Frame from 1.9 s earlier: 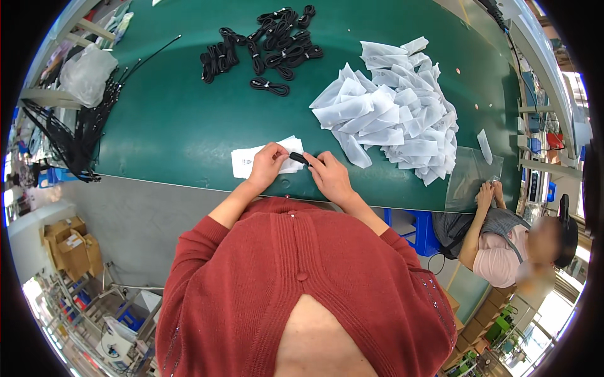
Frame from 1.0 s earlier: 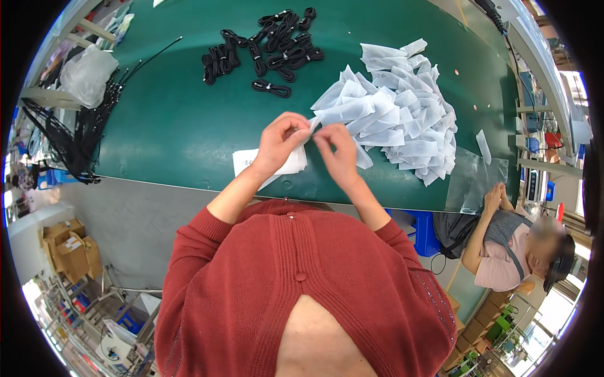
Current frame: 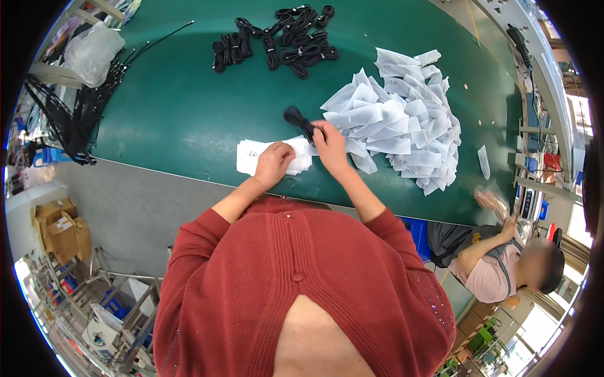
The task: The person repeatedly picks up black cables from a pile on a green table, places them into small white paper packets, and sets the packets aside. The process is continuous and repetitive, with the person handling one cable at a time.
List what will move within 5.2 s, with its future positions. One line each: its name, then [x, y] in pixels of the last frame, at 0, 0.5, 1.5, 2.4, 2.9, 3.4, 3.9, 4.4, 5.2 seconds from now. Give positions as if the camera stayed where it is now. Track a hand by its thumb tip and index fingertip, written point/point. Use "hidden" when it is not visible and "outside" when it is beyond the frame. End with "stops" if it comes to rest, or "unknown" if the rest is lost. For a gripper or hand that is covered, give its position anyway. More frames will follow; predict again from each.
coiled black cable: [302, 123] [316, 165] [325, 146] hidden hidden hidden hidden hidden hidden
coiled black cable: [295, 66] [295, 66] [295, 66] [300, 79] [314, 156] [306, 168] [305, 146] hidden hidden
small white packet: [270, 156] [270, 155] [313, 143] [326, 146] [326, 146] [326, 146] hidden hidden hidden
small white packet: hidden hidden hidden [270, 156] [269, 157] [271, 156] [292, 161] [338, 99] [336, 79]
left hand: [292, 155]/[290, 153] [290, 153]/[287, 151] [312, 130]/[313, 132] [293, 158]/[292, 156] [286, 150]/[285, 149] [290, 154]/[288, 153] [295, 143]/[292, 143] [301, 132]/[303, 120] [294, 162]/[296, 159]
right hand: [315, 131]/[313, 128] [327, 175]/[327, 167] [320, 148]/[326, 136] [298, 91]/[304, 85] [324, 162]/[326, 156] [314, 170]/[316, 163] [310, 161]/[316, 143] [307, 136]/[309, 115] [349, 88]/[347, 75]

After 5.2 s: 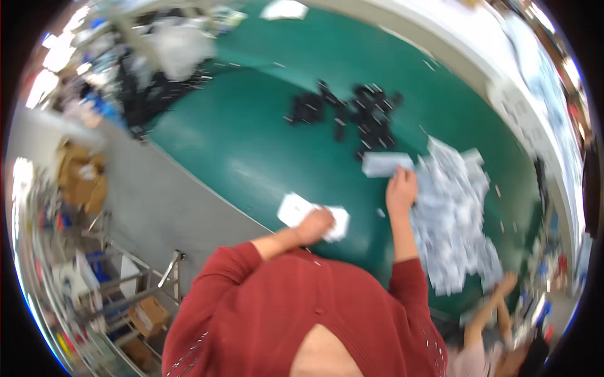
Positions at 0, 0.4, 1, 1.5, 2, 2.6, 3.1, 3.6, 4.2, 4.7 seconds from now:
coiled black cable: [361, 152] [367, 148] [386, 201] [352, 224] [342, 236] [340, 248] [349, 233] [344, 225] [333, 228] [341, 245]
small white packet: hidden [311, 219] [311, 219] [311, 219] [310, 219] [317, 219] [327, 228] [330, 235] [331, 242] [333, 242]
left hand: [327, 228]/[329, 226] [336, 223]/[334, 221] [337, 220]/[334, 218] [328, 220]/[326, 217] [327, 215]/[326, 214] [329, 227]/[329, 225] [347, 215]/[347, 214] [348, 198]/[351, 203] [340, 204]/[347, 208] [346, 208]/[351, 213]
right hand: [395, 177]/[397, 164] [365, 158]/[367, 151] [382, 205]/[391, 195] [354, 228]/[356, 215] [347, 240]/[346, 228] [341, 242]/[337, 238] [344, 233]/[359, 221] [352, 225]/[354, 218] [340, 233]/[341, 229] [352, 217]/[354, 218]

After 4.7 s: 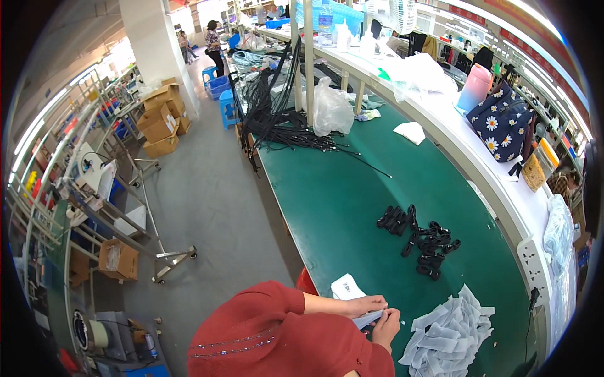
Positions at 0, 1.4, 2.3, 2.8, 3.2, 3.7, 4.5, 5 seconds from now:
coiled black cable: hidden [428, 272] [400, 280] [397, 294] [395, 302] [379, 319] [369, 323] hidden
small white packet: [368, 320] [450, 327] hidden hidden hidden hidden hidden hidden
small white packet: hidden hidden hidden hidden [352, 298] [350, 298] [358, 294] [383, 304]
left hand: [385, 304]/[385, 309] [355, 322]/[380, 306] [346, 314]/[365, 301] [355, 303]/[363, 294] [358, 309]/[363, 306] [360, 309]/[360, 307] [362, 310]/[363, 308] [392, 300]/[391, 301]
right hand: [386, 312]/[386, 313] [449, 315]/[456, 315] [397, 290]/[406, 282] [392, 298]/[401, 291] [387, 309]/[396, 303] [371, 327]/[377, 318] [365, 326]/[373, 318] [385, 314]/[395, 309]

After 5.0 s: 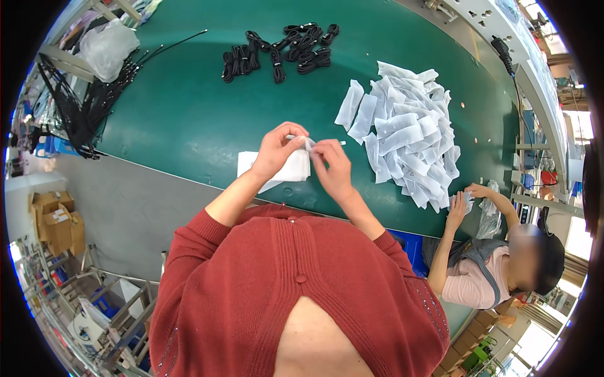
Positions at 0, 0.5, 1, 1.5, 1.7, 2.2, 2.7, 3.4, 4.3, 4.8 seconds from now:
coiled black cable: [277, 67] [277, 67] [293, 91] [325, 138] [322, 151] [318, 165] [311, 171] [308, 178] hidden hidden
small white packet: hidden hidden [272, 165] [272, 165] [272, 165] [271, 165] [271, 164] [272, 165] [372, 116] hidden
left hand: [303, 139]/[304, 140] [301, 177]/[302, 166] [304, 172]/[301, 168] [295, 163]/[295, 163] [292, 160]/[290, 159] [293, 168]/[292, 166] [289, 163]/[288, 162] [294, 162]/[295, 161] [290, 186]/[291, 154] [280, 186]/[282, 158]
right hand: [312, 157]/[315, 145] [301, 96]/[300, 77] [301, 105]/[301, 93] [332, 144]/[331, 141] [329, 158]/[331, 152] [325, 172]/[328, 164] [320, 179]/[322, 171] [310, 178]/[308, 172] [370, 118]/[377, 107] [313, 43]/[326, 30]

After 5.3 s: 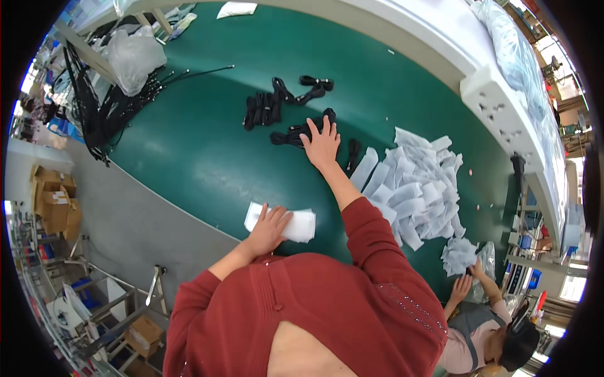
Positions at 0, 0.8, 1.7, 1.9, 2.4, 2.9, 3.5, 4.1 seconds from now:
coiled black cable: [353, 155] [338, 184] [315, 239] [312, 239] hidden hidden hidden hidden
coiled black cable: hidden [326, 178] [326, 178] [326, 178] [326, 178] [330, 173] [317, 235] [314, 236]
coiled black cable: [328, 121] [320, 141] stops
coiled black cable: [286, 139] [275, 155] stops
small white packet: [280, 221] [280, 221] [280, 216] [287, 220] [352, 218] [367, 208] stops
left hand: [283, 239]/[290, 214] [297, 231]/[300, 224] [295, 227]/[295, 224] [296, 231]/[297, 229] [317, 218]/[316, 212] [297, 229]/[297, 226] [296, 220]/[294, 217] [303, 227]/[303, 224]
right hand: [304, 136]/[311, 118] [338, 193]/[340, 187] [314, 242]/[315, 235] [311, 239]/[312, 229] [372, 215]/[377, 211] [319, 180]/[332, 170] [329, 243]/[325, 234] [313, 243]/[316, 229]

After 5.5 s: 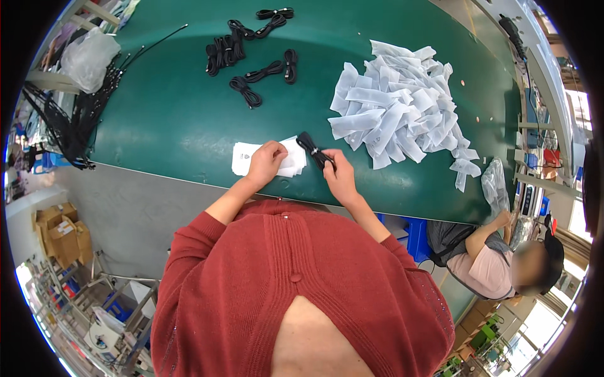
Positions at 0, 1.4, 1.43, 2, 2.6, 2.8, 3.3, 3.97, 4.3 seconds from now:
coiled black cable: [291, 66] [291, 66] [291, 66] [307, 91] [308, 166] [308, 170] [304, 151] hidden hidden
coiled black cable: [245, 91] [245, 91] [245, 91] [245, 91] [245, 91] [245, 91] [245, 91] [245, 91] [275, 99]
small white packet: [267, 158] [396, 116] [393, 124] stops
small white packet: hidden [267, 157] [267, 157] [267, 157] [267, 158] [270, 154] [291, 157] [379, 99] [379, 99]
left hand: [284, 154]/[282, 152] [292, 154]/[293, 144] [291, 159]/[292, 148] [287, 159]/[285, 158] [284, 154]/[282, 152] [287, 160]/[286, 158] [294, 151]/[293, 150] [289, 169]/[290, 160] [286, 162]/[284, 160]
right hand: [326, 162]/[324, 154] [401, 105]/[408, 95] [389, 99]/[396, 88] [308, 99]/[314, 91] [318, 176]/[314, 163] [312, 175]/[310, 165] [302, 160]/[304, 148] [261, 105]/[257, 90] [281, 111]/[285, 104]

